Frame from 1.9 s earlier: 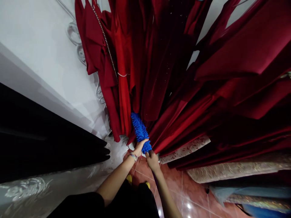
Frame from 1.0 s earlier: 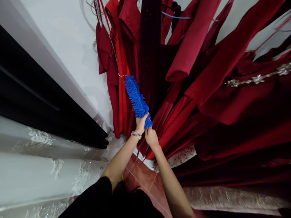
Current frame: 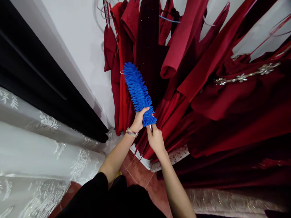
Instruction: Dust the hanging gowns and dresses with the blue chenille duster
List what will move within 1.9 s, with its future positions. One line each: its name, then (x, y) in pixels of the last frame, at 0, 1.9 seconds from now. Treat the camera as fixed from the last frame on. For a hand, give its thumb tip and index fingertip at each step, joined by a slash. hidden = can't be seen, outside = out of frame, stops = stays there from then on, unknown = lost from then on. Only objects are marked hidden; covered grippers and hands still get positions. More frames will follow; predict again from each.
blue chenille duster with purple handle: (140, 96) (134, 143)
left hand: (149, 108)/(149, 110) (140, 152)/(141, 151)
right hand: (148, 126)/(147, 123) (135, 163)/(134, 166)

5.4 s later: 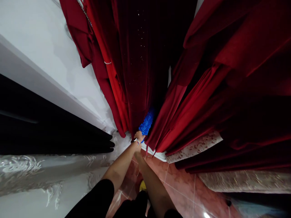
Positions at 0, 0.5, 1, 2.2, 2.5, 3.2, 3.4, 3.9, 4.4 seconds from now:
blue chenille duster with purple handle: hidden hidden (146, 115) (158, 121) (162, 122) (174, 158) (175, 159) (207, 104) (193, 169)

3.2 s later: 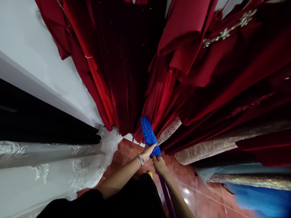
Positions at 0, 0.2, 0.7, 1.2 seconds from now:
blue chenille duster with purple handle: (150, 137) (151, 138) (167, 92) (161, 142)
left hand: (156, 142)/(157, 144) (159, 146)/(158, 144) (184, 109)/(178, 106) (178, 149)/(172, 146)

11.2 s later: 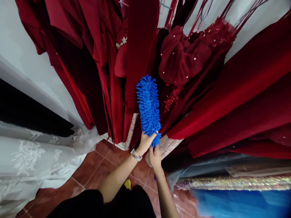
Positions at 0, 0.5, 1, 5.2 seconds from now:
blue chenille duster with purple handle: (149, 111) (147, 137) (145, 155) (215, 184)
left hand: (158, 131)/(156, 127) (157, 147)/(153, 146) (156, 159)/(154, 161) (239, 217)/(224, 202)
right hand: (151, 145)/(150, 141) (153, 161)/(151, 161) (157, 175)/(154, 176) outside

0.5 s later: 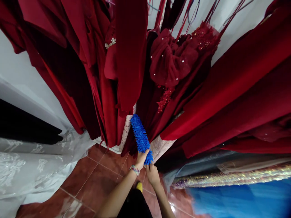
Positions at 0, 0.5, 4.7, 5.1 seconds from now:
blue chenille duster with purple handle: (141, 139) (140, 157) (207, 183) (264, 148)
left hand: (151, 149)/(147, 147) (151, 161)/(148, 163) (229, 212)/(216, 199) outside/(264, 176)
right hand: (147, 163)/(145, 163) (152, 177)/(149, 179) outside (265, 199)/(248, 188)

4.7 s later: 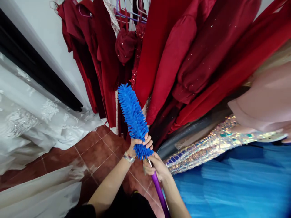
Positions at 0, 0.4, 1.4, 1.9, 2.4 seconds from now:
blue chenille duster with purple handle: (136, 122) (150, 84) (142, 141) (146, 138) (128, 124)
left hand: (142, 140)/(143, 139) (166, 119)/(161, 111) (152, 146)/(149, 148) unknown
right hand: (146, 154)/(147, 163) (165, 133)/(163, 131) (151, 161)/(149, 163) (146, 153)/(148, 159) (151, 155)/(148, 154)

